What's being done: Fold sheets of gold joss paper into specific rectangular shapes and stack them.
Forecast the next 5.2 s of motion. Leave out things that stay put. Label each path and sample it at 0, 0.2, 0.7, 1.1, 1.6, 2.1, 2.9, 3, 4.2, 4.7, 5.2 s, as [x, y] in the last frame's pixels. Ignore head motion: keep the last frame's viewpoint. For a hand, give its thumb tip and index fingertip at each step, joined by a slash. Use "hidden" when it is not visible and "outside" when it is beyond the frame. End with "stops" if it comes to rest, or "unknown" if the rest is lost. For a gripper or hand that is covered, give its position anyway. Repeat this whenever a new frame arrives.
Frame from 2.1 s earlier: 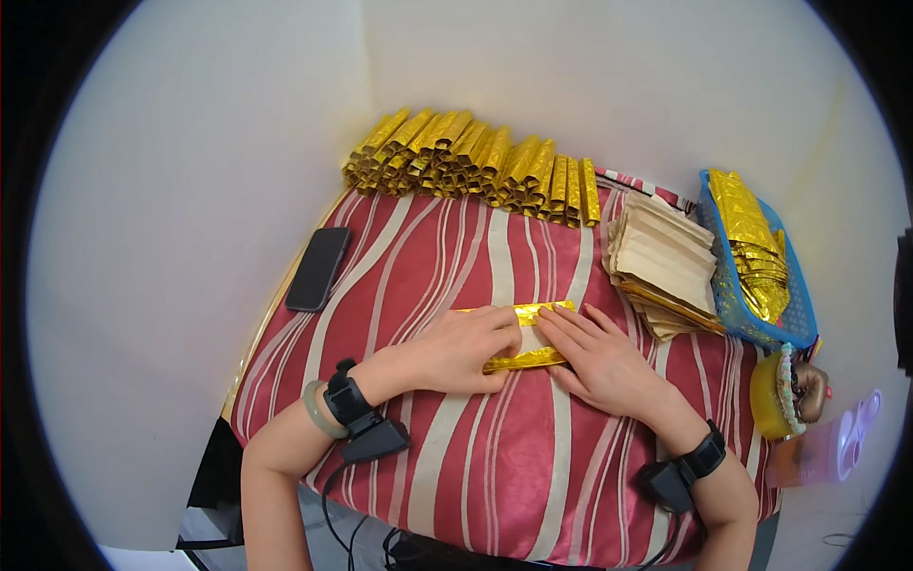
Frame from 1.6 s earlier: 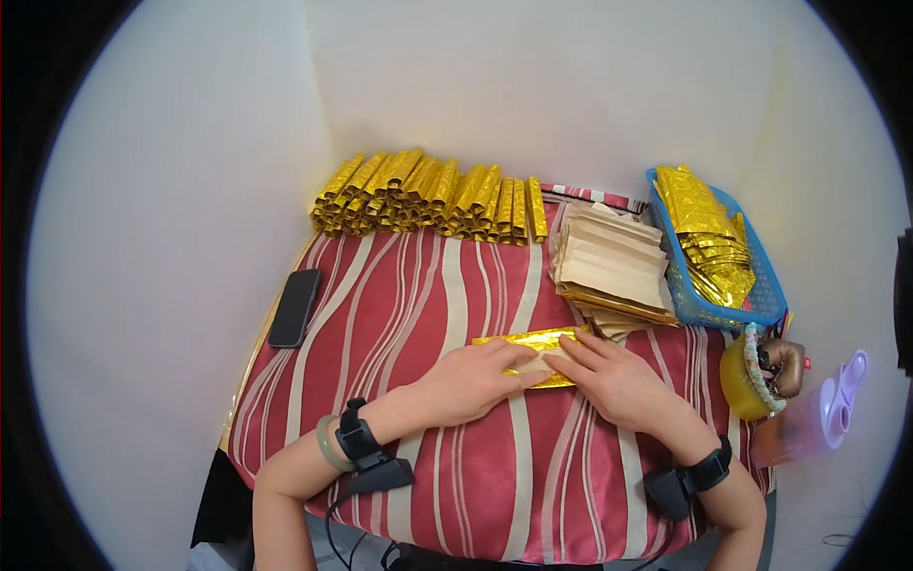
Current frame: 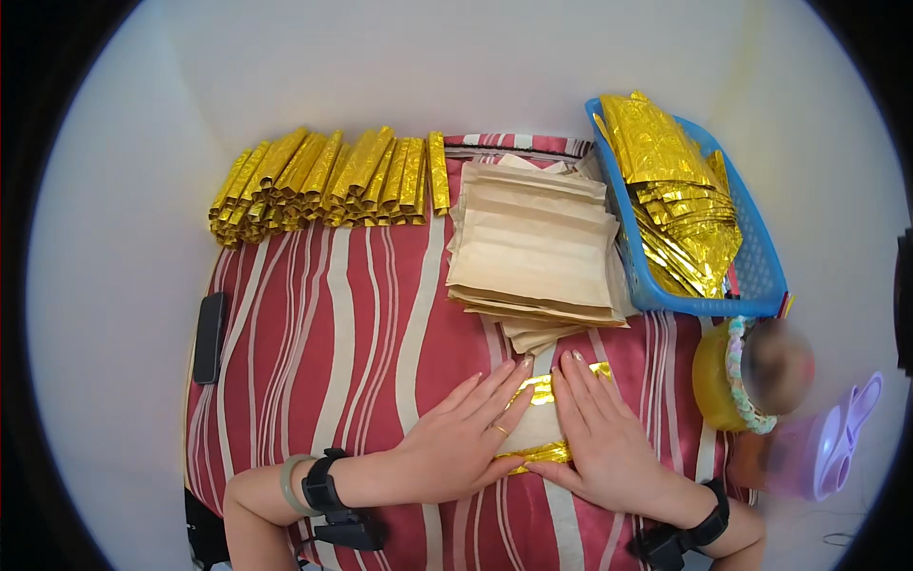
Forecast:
gold-edged joss paper sheet: [538, 420] [538, 421] [540, 409] [545, 408] [550, 402] [553, 402] [548, 406] [559, 403] [548, 414] [526, 399] [534, 391]
left hand: [523, 459]/[529, 385] [512, 464]/[521, 390] [500, 454]/[515, 420] [502, 463]/[502, 451] [499, 456]/[498, 442] [499, 460]/[508, 452] [478, 464]/[511, 452] [473, 447]/[510, 436] [490, 491]/[496, 481] [490, 482]/[489, 473] [488, 465]/[487, 456]
right hand: [532, 460]/[561, 377] [545, 451]/[567, 373] [555, 439]/[563, 384] [558, 454]/[565, 439] [564, 444]/[577, 429] [573, 440]/[589, 425] [585, 454]/[580, 441] [596, 441]/[591, 428] [588, 490]/[580, 475] [583, 479]/[570, 465] [576, 472]/[571, 460]

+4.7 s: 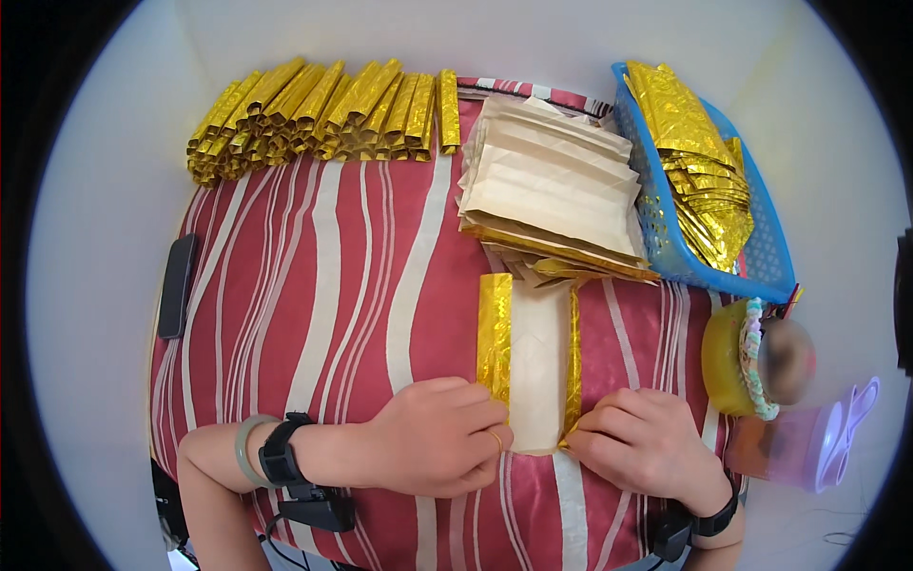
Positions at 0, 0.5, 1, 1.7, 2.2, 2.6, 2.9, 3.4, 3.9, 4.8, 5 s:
gold-edged joss paper sheet: [532, 364] [542, 356] [539, 355] [582, 372] [588, 403] [579, 404] [580, 403] [579, 388] [521, 387] [377, 317] [373, 322]
left hand: [488, 456]/[489, 447] [486, 437]/[488, 427] [483, 443]/[507, 438] [485, 408]/[509, 399] [519, 449]/[516, 372] [522, 449]/[525, 382] [528, 449]/[536, 374] [517, 416]/[528, 331] [455, 395]/[469, 310] [325, 307]/[336, 247] [329, 308]/[335, 248]
right hand: [589, 455]/[578, 440] [582, 447]/[579, 435] [579, 448]/[572, 435] [561, 465]/[538, 453] [530, 460]/[542, 383] [527, 456]/[560, 356] [530, 450]/[557, 359] [518, 423]/[560, 332] [459, 421]/[497, 321] [422, 370]/[404, 293] [431, 380]/[404, 308]

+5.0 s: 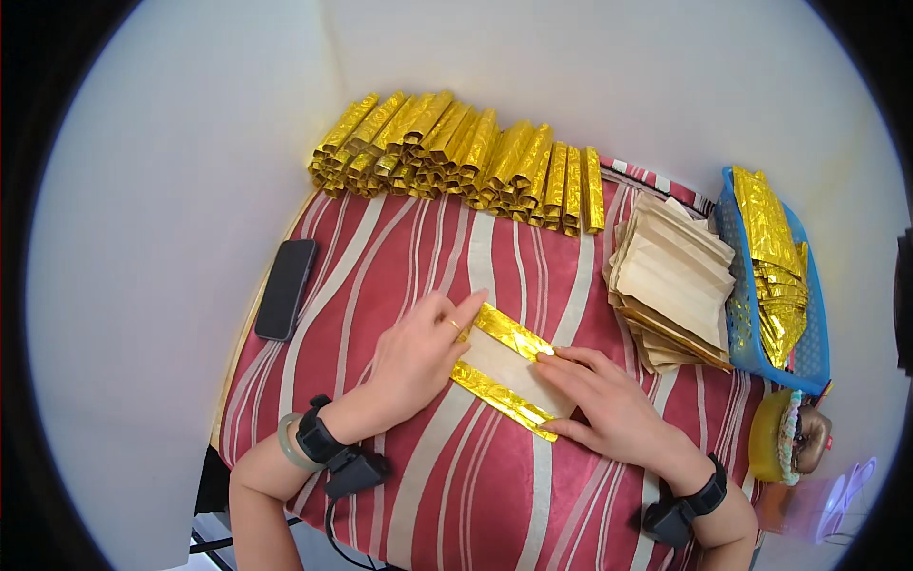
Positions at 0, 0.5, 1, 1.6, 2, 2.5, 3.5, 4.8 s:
gold-edged joss paper sheet: [511, 371] [509, 365] [508, 351] [507, 343] [505, 342] [509, 334] [493, 336] [498, 346]
left hand: [465, 350]/[487, 299] [491, 417]/[500, 412] [516, 437]/[511, 421] [499, 413]/[495, 405] [498, 412]/[502, 403] [493, 414]/[501, 408] [420, 303]/[434, 293] [443, 336]/[465, 312]
right hand: [549, 427]/[541, 365] [563, 425]/[547, 385] [572, 416]/[554, 399] [558, 402]/[562, 390] [561, 391]/[566, 378] [569, 379]/[573, 370] [539, 398]/[556, 358] [543, 396]/[562, 339]

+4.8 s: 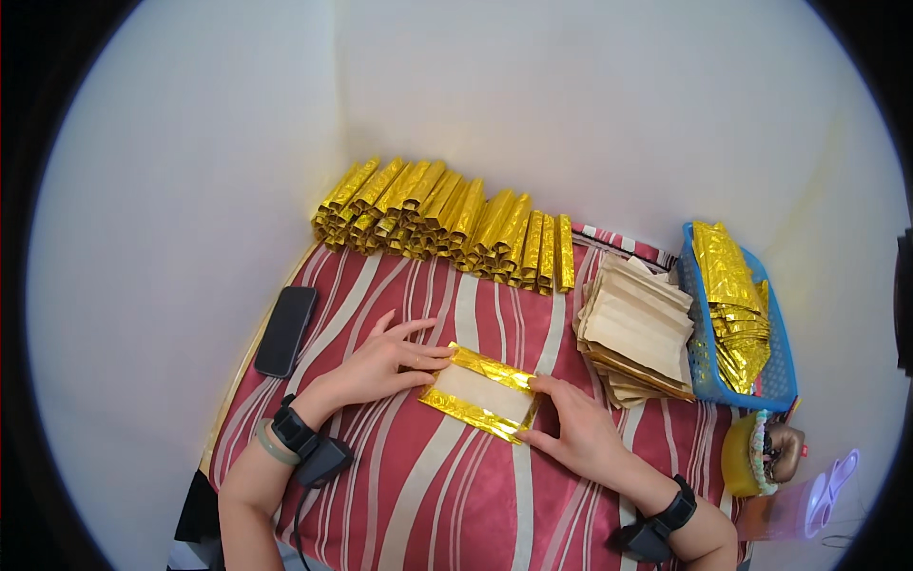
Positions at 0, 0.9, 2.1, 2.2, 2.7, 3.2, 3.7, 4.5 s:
left hand: [432, 382]/[451, 361] [427, 413]/[441, 365] [425, 420]/[437, 372] [424, 420]/[437, 371] [426, 421]/[428, 391] [427, 426]/[423, 411] [427, 420]/[422, 409] [428, 413]/[429, 405]
right hand: [523, 434]/[538, 383] [525, 429]/[534, 372] [524, 441]/[524, 390] [525, 441]/[524, 391] [530, 439]/[532, 416] [536, 433]/[535, 427] [530, 430]/[535, 419] [521, 423]/[532, 413]

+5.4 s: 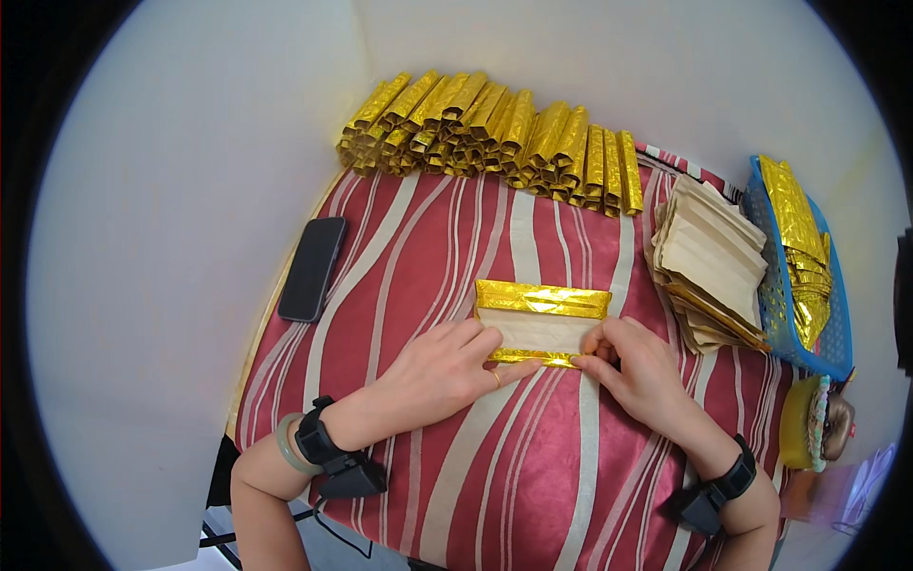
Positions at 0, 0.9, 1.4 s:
left hand: [486, 374]/[542, 364] [473, 383]/[500, 354] [476, 388]/[504, 355]
right hand: [580, 364]/[597, 353] [578, 369]/[594, 354] [581, 395]/[549, 358]

